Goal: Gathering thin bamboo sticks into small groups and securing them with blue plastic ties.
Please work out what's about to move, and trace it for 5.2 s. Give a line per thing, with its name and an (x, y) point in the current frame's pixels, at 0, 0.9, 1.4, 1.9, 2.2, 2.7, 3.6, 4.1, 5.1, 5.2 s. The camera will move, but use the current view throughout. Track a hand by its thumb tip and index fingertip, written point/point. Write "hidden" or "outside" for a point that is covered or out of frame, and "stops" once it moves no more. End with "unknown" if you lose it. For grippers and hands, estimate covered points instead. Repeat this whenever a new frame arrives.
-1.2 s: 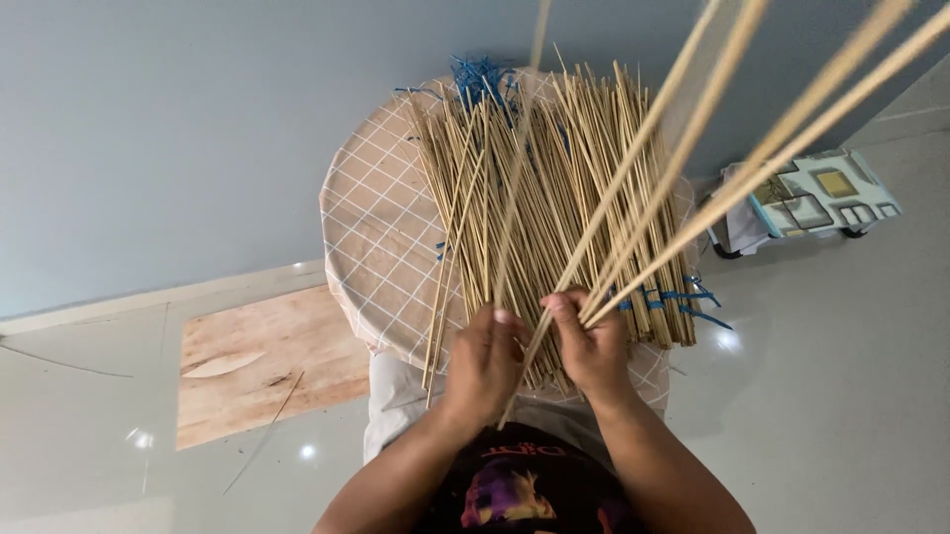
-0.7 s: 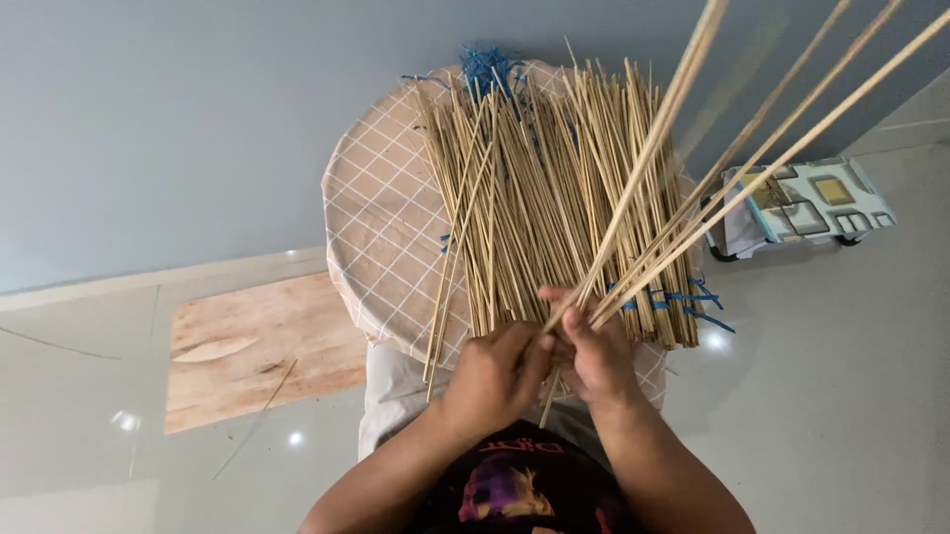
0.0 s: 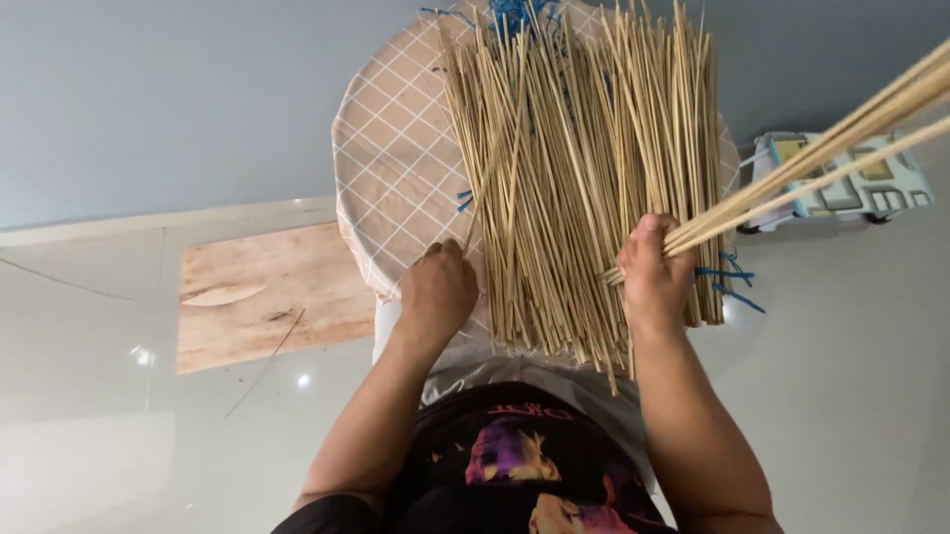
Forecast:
bunch of thin bamboo sticks: (779, 185) (799, 272) (795, 262) (836, 250) (858, 309) (894, 350) (833, 221) (650, 118) (779, 212) (796, 225)
single thin bamboo stick: (487, 185) (570, 116) hidden hidden hidden hidden hidden hidden hidden hidden
left hand: (466, 267)/(455, 267) (519, 271)/(538, 262) (534, 268)/(532, 242) (609, 280)/(648, 253) (585, 293)/(589, 296) (510, 286)/(490, 288) (417, 141)/(404, 107) (506, 241)/(473, 245) (559, 300)/(551, 297) (519, 282)/(499, 288)
right hand: (652, 216)/(644, 236) (659, 256)/(643, 250) (736, 253)/(691, 257) (871, 246)/(813, 238) (949, 294)/(912, 282) outside/(949, 328) (721, 343)/(689, 358) (592, 216)/(586, 245) (651, 233)/(616, 241) (718, 219)/(676, 225)

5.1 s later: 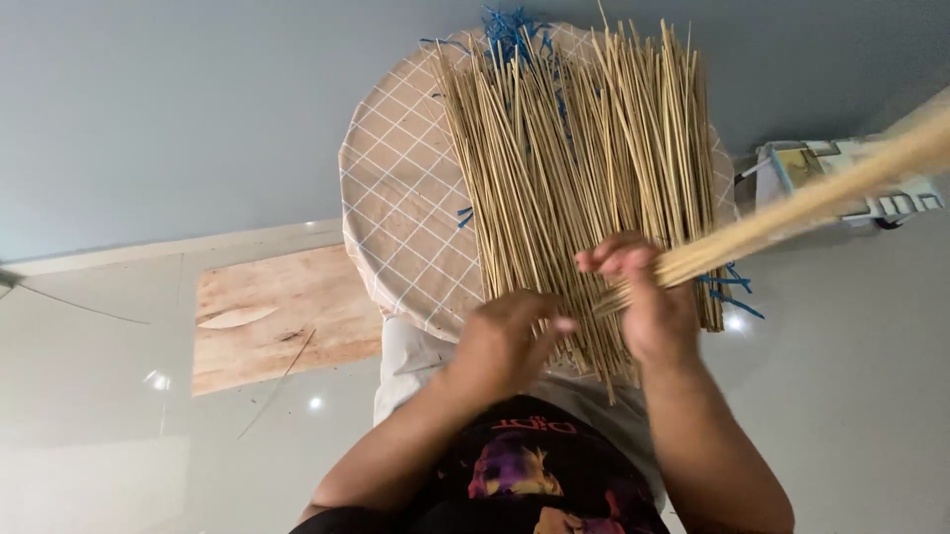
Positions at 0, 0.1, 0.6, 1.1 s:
bunch of thin bamboo sticks: (772, 223) (790, 234) (659, 127) (587, 165)
left hand: (562, 316)/(555, 314) (523, 301)/(504, 306) (507, 357)/(491, 355) (525, 319)/(499, 244)
right hand: (649, 247)/(616, 257) (713, 232)/(674, 238) (596, 218)/(578, 242) (529, 294)/(528, 303)

